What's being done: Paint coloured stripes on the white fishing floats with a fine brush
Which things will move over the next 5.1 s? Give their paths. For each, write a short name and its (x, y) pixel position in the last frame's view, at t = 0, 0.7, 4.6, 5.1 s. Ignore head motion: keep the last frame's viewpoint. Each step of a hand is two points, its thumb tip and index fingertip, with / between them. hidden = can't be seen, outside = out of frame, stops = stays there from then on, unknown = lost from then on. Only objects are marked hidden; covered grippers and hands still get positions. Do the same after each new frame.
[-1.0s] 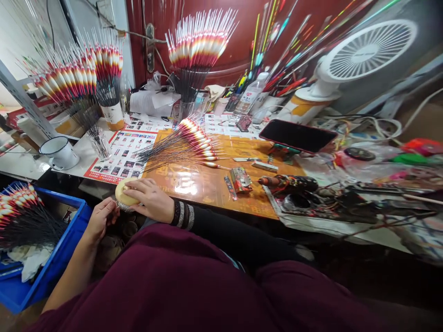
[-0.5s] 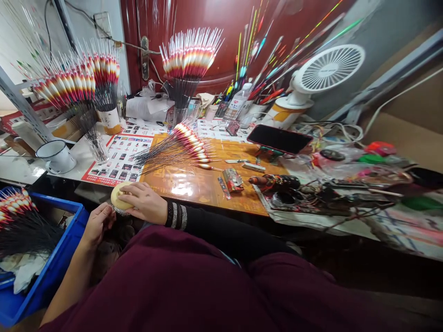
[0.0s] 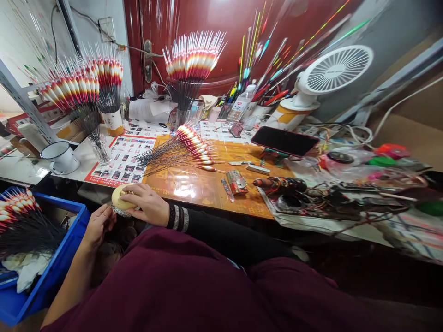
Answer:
textured glass mug: (123, 210) (127, 204) hidden (176, 231)
round bamboo lid: (124, 196) (146, 191) hidden (150, 207)
right hand: (125, 211)/(119, 200) (152, 192)/(149, 185) unknown

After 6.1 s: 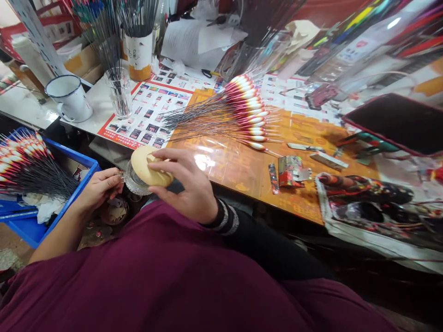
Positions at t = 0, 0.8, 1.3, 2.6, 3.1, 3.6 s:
textured glass mug: (136, 180) (85, 157) (41, 129) hidden hidden hidden
round bamboo lid: (151, 166) (79, 142) (32, 117) hidden hidden hidden
left hand: (123, 177)/(120, 188) (64, 155)/(63, 166) (26, 127)/(31, 138) unknown
right hand: (148, 188)/(145, 169) (159, 193)/(154, 188) (159, 193)/(155, 192) (168, 192)/(167, 192) (170, 192)/(169, 193) (165, 187)/(163, 187)

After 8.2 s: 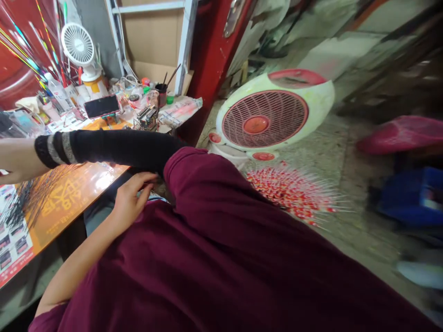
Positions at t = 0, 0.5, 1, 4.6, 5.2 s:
left hand: (152, 186)/(159, 180) (179, 211)/(168, 198) (185, 225)/(172, 204) unknown

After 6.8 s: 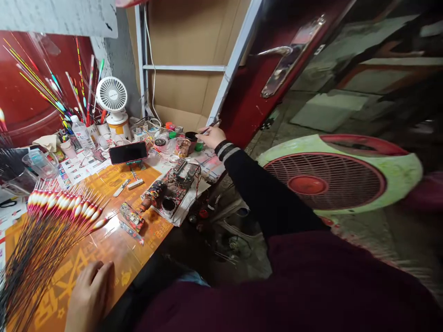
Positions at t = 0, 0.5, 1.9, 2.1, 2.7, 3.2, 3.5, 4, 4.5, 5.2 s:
thin dark paintbrush: (210, 127) (209, 125) hidden hidden (256, 208) (257, 220) (235, 222) (210, 212) (219, 216) (214, 210)
red and white fishing float: hidden hidden hidden hidden hidden hidden (110, 225) (119, 233) stops
left hand: (106, 275)/(110, 264) (108, 278)/(112, 265) (72, 235)/(69, 236) (68, 233)/(66, 235) (73, 243)/(73, 247) (79, 247)/(78, 251) (93, 257)/(89, 259) (101, 262)/(94, 263) stops

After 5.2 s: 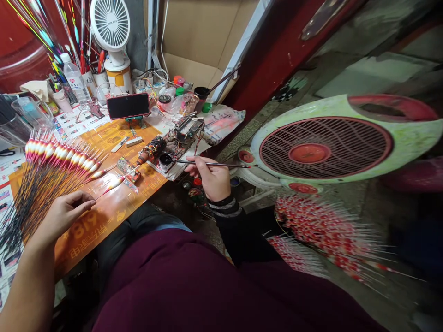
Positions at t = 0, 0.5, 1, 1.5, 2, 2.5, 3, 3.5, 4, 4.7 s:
thin dark paintbrush: (206, 164) (216, 166) (223, 175) (149, 203) (136, 227) (135, 225) stops
left hand: (97, 203)/(92, 205) (98, 201)/(93, 205) (99, 201)/(94, 207) (103, 200)/(98, 206) (103, 207)/(98, 212) stops
right hand: (196, 157)/(186, 160) (202, 159)/(193, 161) (206, 168)/(198, 168) (160, 214)/(150, 206) (137, 228)/(126, 220) stops

